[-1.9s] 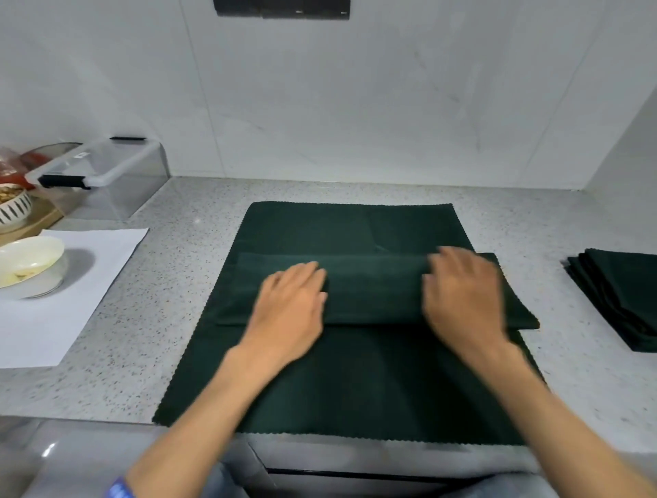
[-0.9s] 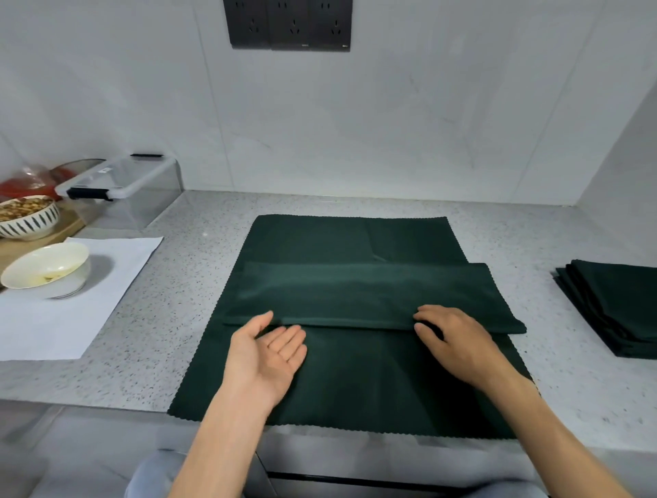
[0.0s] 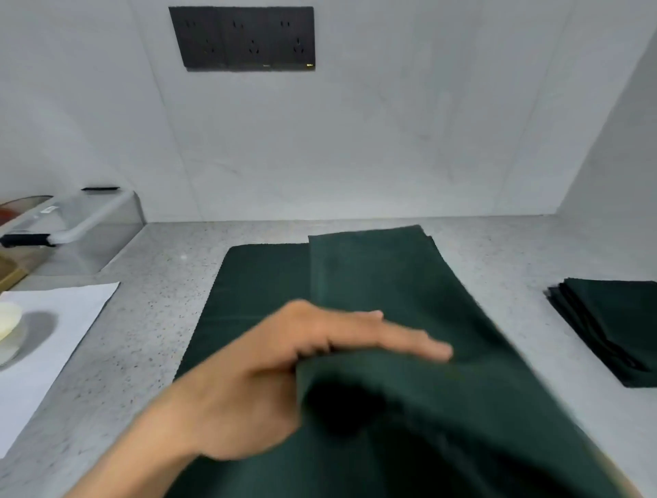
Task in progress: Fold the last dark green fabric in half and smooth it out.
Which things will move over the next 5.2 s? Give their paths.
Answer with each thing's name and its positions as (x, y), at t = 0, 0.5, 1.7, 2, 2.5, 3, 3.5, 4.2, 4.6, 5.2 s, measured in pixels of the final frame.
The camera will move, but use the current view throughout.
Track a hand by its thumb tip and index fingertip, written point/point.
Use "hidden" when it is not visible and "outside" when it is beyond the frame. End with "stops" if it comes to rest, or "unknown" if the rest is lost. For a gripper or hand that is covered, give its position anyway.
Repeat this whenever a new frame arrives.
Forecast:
dark green cloth: (400, 323) (318, 347) (341, 343) (339, 339) (346, 336) (342, 345) (335, 361) (338, 385) (335, 368) (336, 351)
left hand: (385, 348)/(393, 312) (277, 443)/(304, 433) (320, 360)/(322, 329) (318, 310)/(313, 285) (331, 315)/(326, 289) (330, 364)/(326, 323) (293, 468)/(312, 427) outside/(316, 459) (288, 426)/(286, 445) (291, 379)/(282, 392)
right hand: (401, 221)/(368, 237) (329, 265)/(323, 281) (344, 277)/(355, 268) (354, 273)/(352, 266) (370, 278)/(362, 280) (337, 322)/(340, 299) (380, 449)/(371, 404) (420, 497)/(377, 452) (395, 420)/(402, 441) (390, 376)/(412, 401)

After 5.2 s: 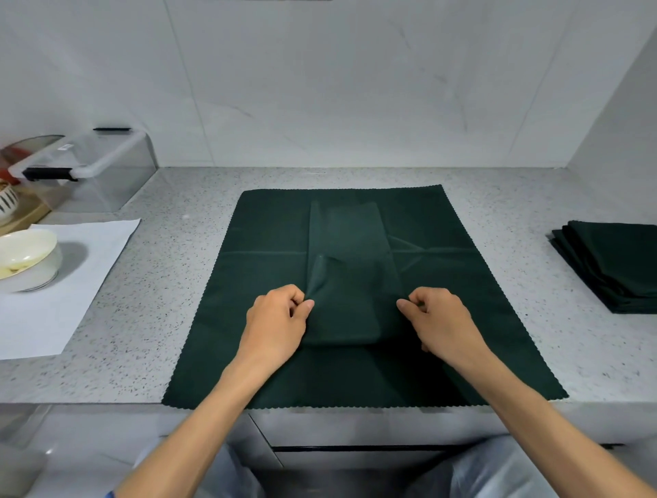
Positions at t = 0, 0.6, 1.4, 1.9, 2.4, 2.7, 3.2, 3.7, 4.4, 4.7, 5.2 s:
dark green cloth: (351, 275) (350, 267) (353, 269) (349, 267) (349, 265) (349, 265) (349, 264) (354, 293) (358, 327) (358, 331) (360, 285)
left hand: (309, 298)/(302, 308) (346, 305)/(341, 276) (319, 277)/(316, 268) (311, 270)/(313, 270) (342, 303)/(333, 269) (325, 303)/(318, 268) (311, 327)/(327, 289) (280, 349)/(339, 324) (289, 373)/(325, 333) (292, 350)/(316, 331) (312, 302)/(306, 290)
right hand: (399, 298)/(418, 318) (360, 296)/(361, 268) (376, 269)/(389, 268) (374, 265)/(384, 249) (355, 291)/(361, 257) (383, 310)/(380, 268) (400, 332)/(375, 295) (394, 392)/(382, 349) (421, 383)/(389, 345) (418, 359)/(390, 344) (407, 305)/(410, 301)

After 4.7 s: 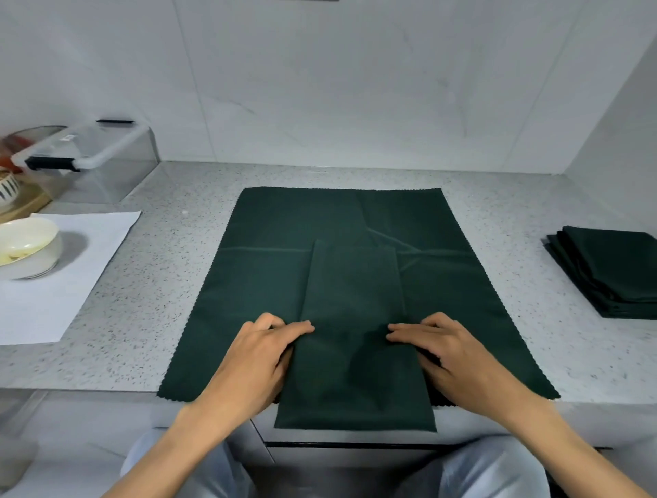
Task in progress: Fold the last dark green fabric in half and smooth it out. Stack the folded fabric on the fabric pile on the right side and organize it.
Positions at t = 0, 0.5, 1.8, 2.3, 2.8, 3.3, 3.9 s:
dark green cloth: (353, 327) (357, 283) (352, 281) (346, 285) (362, 297) (386, 275) (644, 253)
left hand: (288, 343)/(313, 327) (309, 297)/(303, 286) (347, 274)/(341, 249) (346, 262)/(345, 243) (338, 277)/(328, 266) (378, 265)/(388, 238) (611, 250)/(620, 239)
right hand: (411, 355)/(385, 341) (402, 303)/(405, 300) (358, 268)/(367, 248) (361, 318)/(356, 284) (429, 308)/(431, 294) (443, 282)/(419, 287) outside

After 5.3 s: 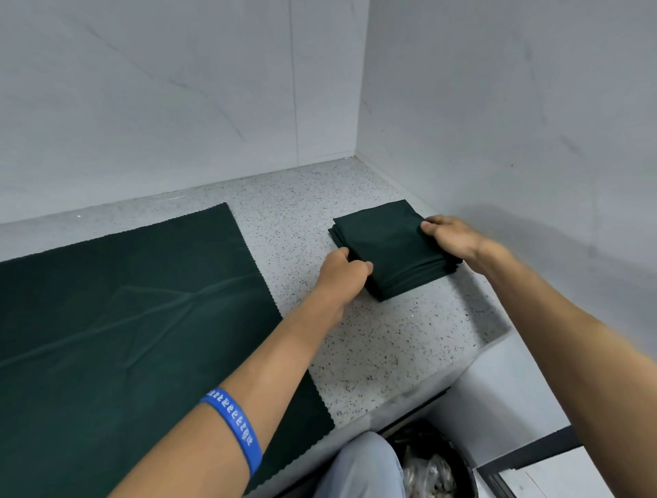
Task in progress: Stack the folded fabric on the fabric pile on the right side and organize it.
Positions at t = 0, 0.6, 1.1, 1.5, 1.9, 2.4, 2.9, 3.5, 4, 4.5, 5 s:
dark green cloth: (392, 243) (378, 236) stops
dark green cloth: (118, 344) (118, 344) (112, 356) (121, 319) (123, 315) (121, 319) (143, 334) (148, 343) (134, 351) (137, 338) (130, 344)
left hand: (368, 269)/(372, 257) (148, 410)/(159, 388) outside outside outside outside outside/(16, 420) outside outside outside outside
right hand: (422, 223)/(420, 226) (196, 403)/(200, 362) (201, 478)/(177, 473) (213, 306)/(197, 311) (141, 372)/(150, 336) (227, 374)/(215, 362) (190, 376)/(188, 346) (219, 323)/(220, 313) (234, 307)/(234, 311) (228, 294)/(234, 301) (233, 295)/(242, 296)

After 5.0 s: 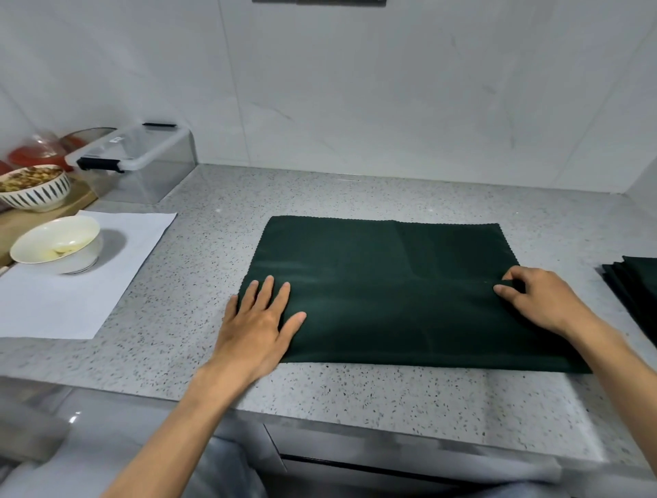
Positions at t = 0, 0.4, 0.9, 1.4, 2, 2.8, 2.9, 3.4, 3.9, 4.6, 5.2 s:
left hand: (301, 310)/(287, 279) (294, 279)/(300, 266) (296, 262)/(300, 259) (332, 339)/(321, 301) (293, 343)/(272, 304) (303, 370)/(288, 346) (307, 366)/(289, 339) (335, 377)/(323, 341) (327, 392)/(333, 352) (360, 356)/(357, 310) (345, 365)/(337, 316)
right hand: (495, 287)/(503, 291) (495, 287)/(503, 291) (510, 286)/(508, 283) (400, 356)/(405, 322) (384, 373)/(396, 343) (399, 386)/(402, 361) (401, 387)/(402, 361) (366, 392)/(373, 355) (336, 385)/(349, 350) (356, 396)/(365, 353) (542, 401)/(568, 385)

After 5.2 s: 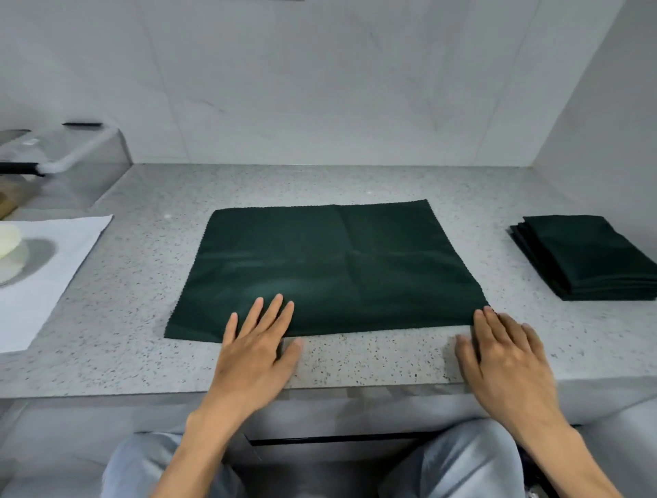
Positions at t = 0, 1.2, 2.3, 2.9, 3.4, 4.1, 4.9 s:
dark green cloth: (326, 267) (335, 292) (340, 273) (342, 274) (332, 230) (343, 249) (342, 281)
left hand: (291, 335)/(284, 295) (158, 307)/(154, 299) (204, 288)/(199, 263) (246, 289)/(257, 293) (292, 158)/(302, 152) (289, 294)/(346, 276) (288, 365)/(352, 338)
right hand: (462, 342)/(485, 327) (518, 280)/(520, 270) (463, 263)/(470, 247) (339, 288)/(336, 263) (373, 242)/(347, 256) (365, 198)/(353, 196) (365, 271)/(374, 257)

